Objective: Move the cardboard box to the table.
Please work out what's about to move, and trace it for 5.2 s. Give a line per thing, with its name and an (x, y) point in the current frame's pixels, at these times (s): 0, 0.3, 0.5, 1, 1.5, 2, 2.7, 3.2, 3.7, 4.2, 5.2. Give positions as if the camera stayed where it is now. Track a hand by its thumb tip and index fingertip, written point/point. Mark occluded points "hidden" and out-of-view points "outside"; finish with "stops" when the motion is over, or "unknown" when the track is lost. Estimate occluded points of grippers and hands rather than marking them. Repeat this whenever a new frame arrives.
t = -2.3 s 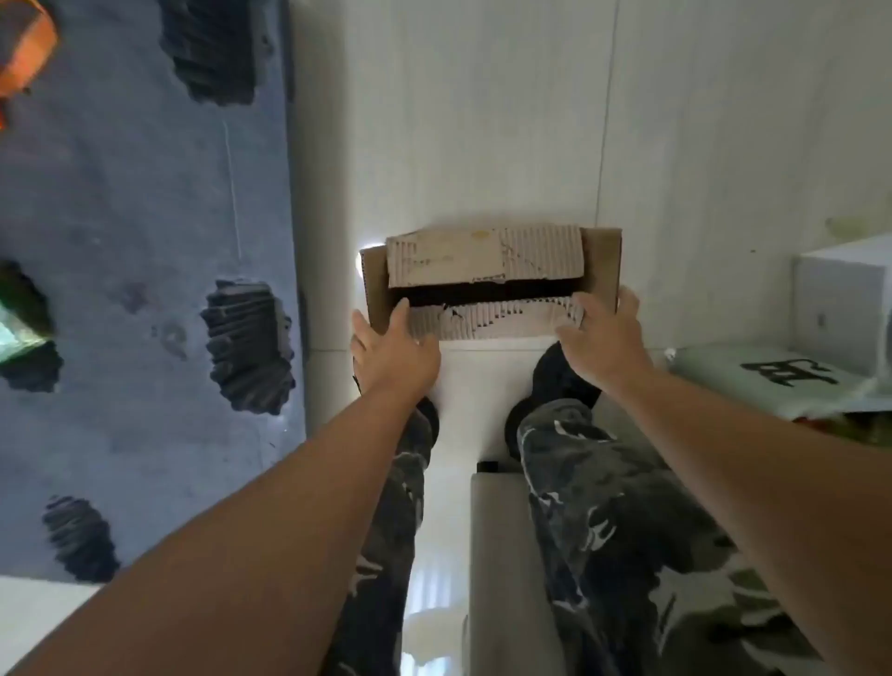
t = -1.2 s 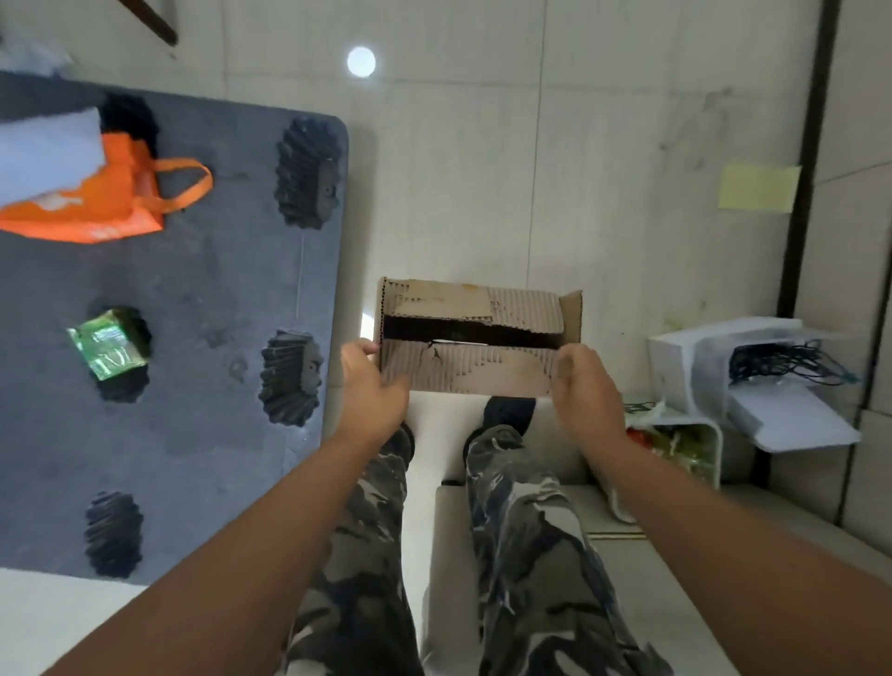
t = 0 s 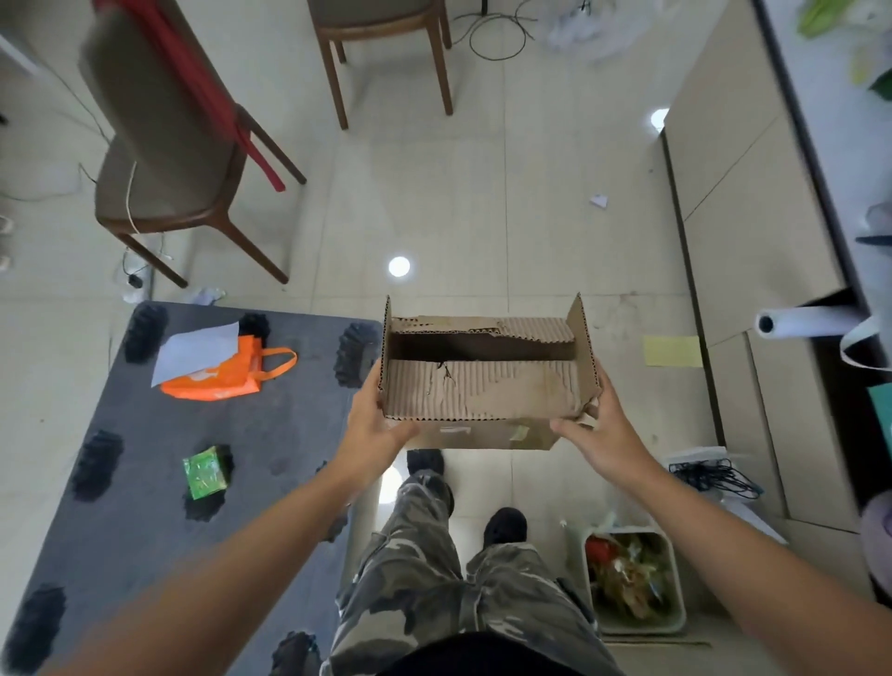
large worn brown cardboard box: (485, 379) (458, 309) (434, 261) (440, 134) (497, 9) outside outside outside outside outside outside
left hand: (423, 423)/(405, 361) (393, 342)/(375, 284) (371, 278)/(357, 243) (378, 140)/(360, 105) (436, 10)/outside outside outside outside outside outside outside
right hand: (552, 424)/(574, 364) (520, 349)/(545, 314) (489, 292)/(517, 251) (499, 149)/(528, 116) outside outside outside outside outside outside outside

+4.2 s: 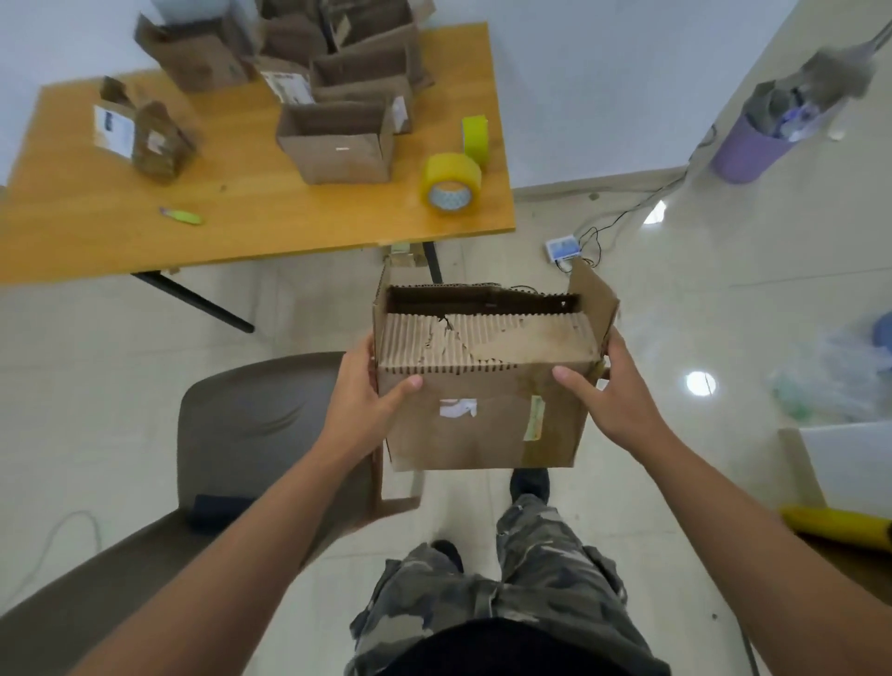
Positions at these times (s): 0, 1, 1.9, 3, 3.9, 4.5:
large worn brown cardboard box: (488, 374) (344, 112) outside (94, 47) (132, 81) (73, 141)
left hand: (419, 377)/(391, 333) (286, 127)/(244, 85) outside (34, 29)/(33, 22) (53, 53)/(49, 42) (14, 154)/outside
right hand: (555, 366)/(583, 319) (400, 89)/(428, 59) outside (127, 5)/outside (129, 15)/outside (119, 140)/(136, 99)

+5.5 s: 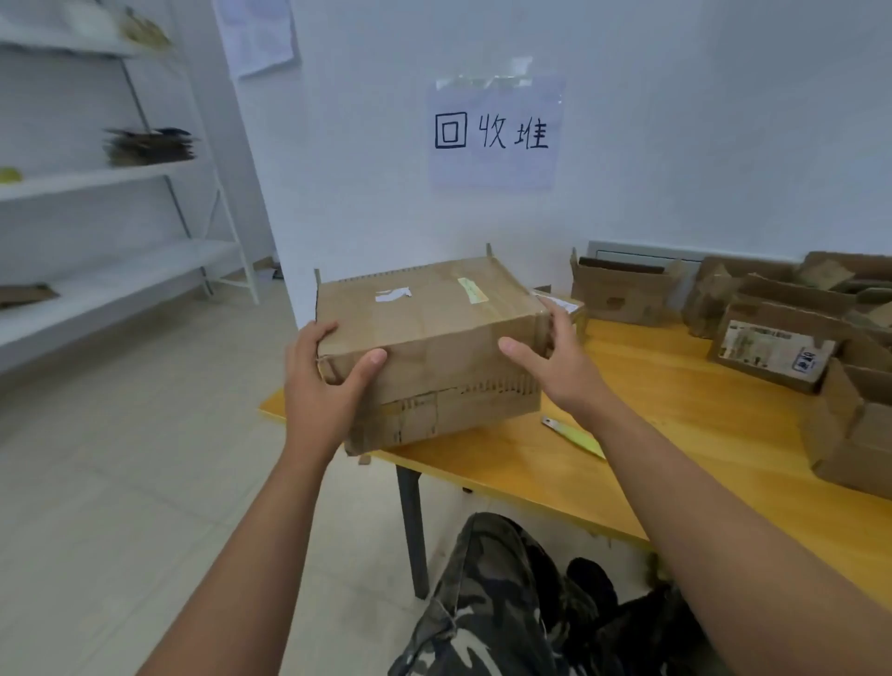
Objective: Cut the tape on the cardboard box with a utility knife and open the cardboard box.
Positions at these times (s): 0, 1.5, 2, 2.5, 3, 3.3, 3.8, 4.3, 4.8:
large worn brown cardboard box: (429, 351) (479, 307) (518, 309) (543, 291) (574, 305) (568, 306) (578, 309) stops
yellow-green utility knife: (574, 436) (572, 306) (599, 289) (621, 217) (612, 219) (603, 232) (595, 228) (607, 230) (587, 229)
left hand: (382, 352)/(340, 320) (490, 300)/(464, 256) (528, 317)/(472, 252) (521, 217)/(491, 176) (531, 234)/(542, 197) (547, 255)/(539, 222) (569, 266)/(546, 221) (565, 270)/(550, 236) (561, 273)/(547, 238)
right hand: (502, 340)/(532, 301) (565, 327)/(568, 337) (588, 310)/(587, 311) (613, 234)/(614, 248) (606, 238)/(609, 249) (598, 250)/(608, 256) (563, 278)/(584, 219) (598, 233)/(597, 213) (580, 230)/(577, 214)

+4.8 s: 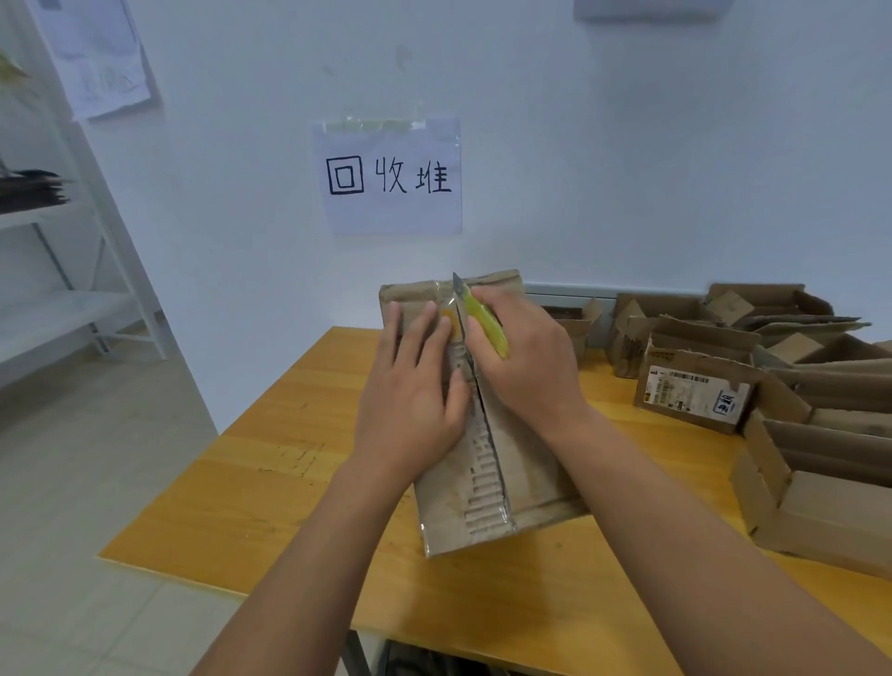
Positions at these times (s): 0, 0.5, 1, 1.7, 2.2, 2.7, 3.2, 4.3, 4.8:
large worn brown cardboard box: (478, 411) (477, 413) (474, 407) (464, 401) (465, 404) (470, 405) (465, 406) (404, 410) (416, 435)
yellow-green utility knife: (481, 315) (479, 332) (481, 354) (502, 422) (516, 470) (535, 517) (591, 456) (496, 342) (542, 371)
left hand: (457, 367)/(441, 318) (465, 380)/(443, 328) (461, 372)/(440, 323) (449, 368)/(434, 320) (448, 367)/(436, 321) (446, 359)/(446, 334) (443, 362)/(447, 337) (413, 361)/(389, 378) (453, 399)/(464, 377)
right hand: (472, 315)/(471, 291) (470, 333)/(468, 305) (474, 356)/(472, 334) (491, 423)/(486, 403) (505, 469)/(500, 447) (522, 512)/(514, 492) (573, 449)/(561, 408) (483, 340)/(475, 320) (529, 371)/(518, 345)

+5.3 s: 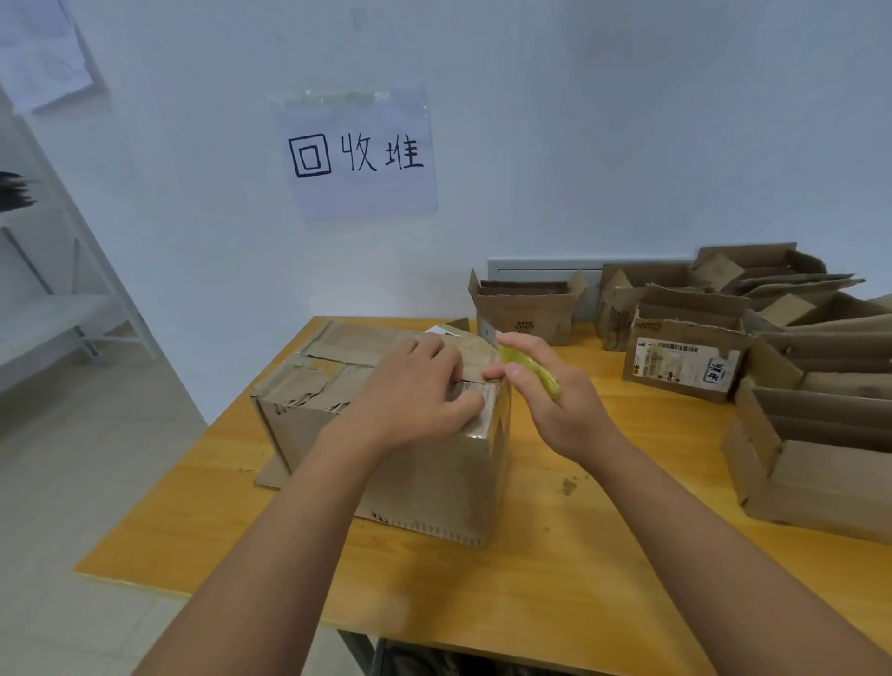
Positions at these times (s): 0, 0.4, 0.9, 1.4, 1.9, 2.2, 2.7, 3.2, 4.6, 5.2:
yellow-green utility knife: (527, 365) (537, 363) (558, 352) (552, 388) (548, 401) (551, 406) (540, 409) (540, 413) (562, 425) (589, 408)
left hand: (475, 393)/(454, 386) (500, 385)/(465, 381) (505, 383)/(460, 383) (464, 364)/(456, 381) (460, 363)/(455, 383) (461, 363)/(455, 380) (455, 362)/(453, 379) (456, 360)/(452, 379) (451, 359)/(453, 367) (454, 361)/(452, 369)
right hand: (509, 364)/(494, 339) (536, 363)/(512, 343) (554, 350)/(542, 329) (549, 386)/(532, 370) (538, 395)/(533, 388) (538, 401)/(536, 394) (524, 404)/(527, 393) (524, 409)/(526, 401) (546, 420)/(547, 408) (576, 402)/(574, 387)

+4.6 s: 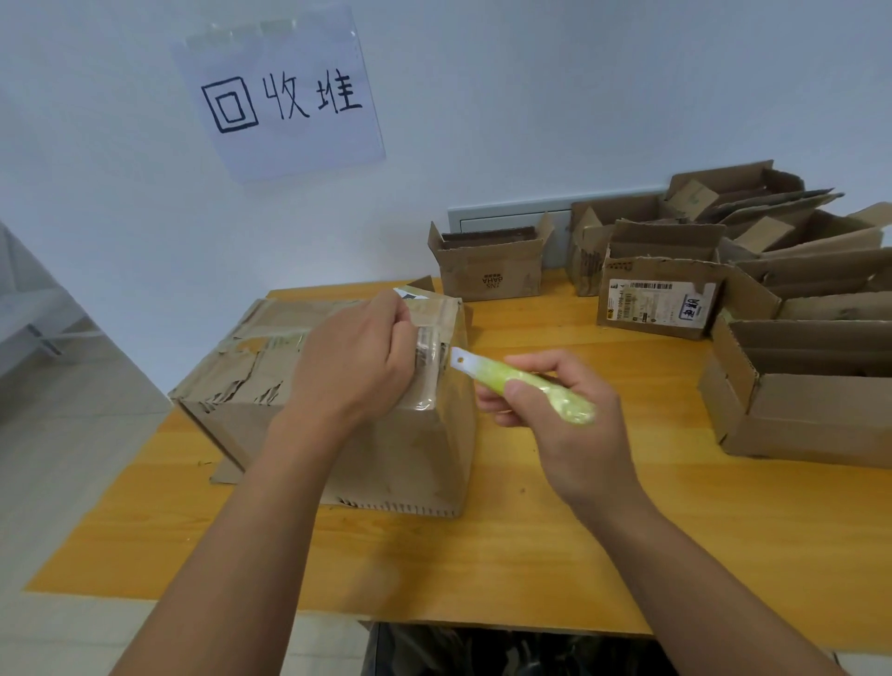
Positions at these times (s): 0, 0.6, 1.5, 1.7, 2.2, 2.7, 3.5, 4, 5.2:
large worn brown cardboard box: (334, 401) (336, 402) (338, 407) (341, 408) (333, 418) (335, 422) (331, 418) (330, 418) (301, 445)
yellow-green utility knife: (521, 386) (551, 363) (478, 320) (479, 319) (524, 284) (490, 354) (482, 322) (508, 297) (436, 386)
left hand: (393, 324)/(400, 333) (395, 326)/(397, 335) (404, 355)/(415, 325) (415, 335)/(426, 295) (400, 341)/(421, 316) (414, 358)/(423, 333) (415, 352)/(431, 324) (414, 348)/(431, 317) (310, 330)/(318, 327)
right hand: (504, 382)/(503, 369) (536, 358)/(533, 342) (452, 333)/(453, 300) (457, 333)/(454, 300) (510, 282)/(489, 284) (486, 342)/(483, 352) (478, 303)/(467, 308) (508, 283)/(501, 292) (374, 411)/(378, 390)

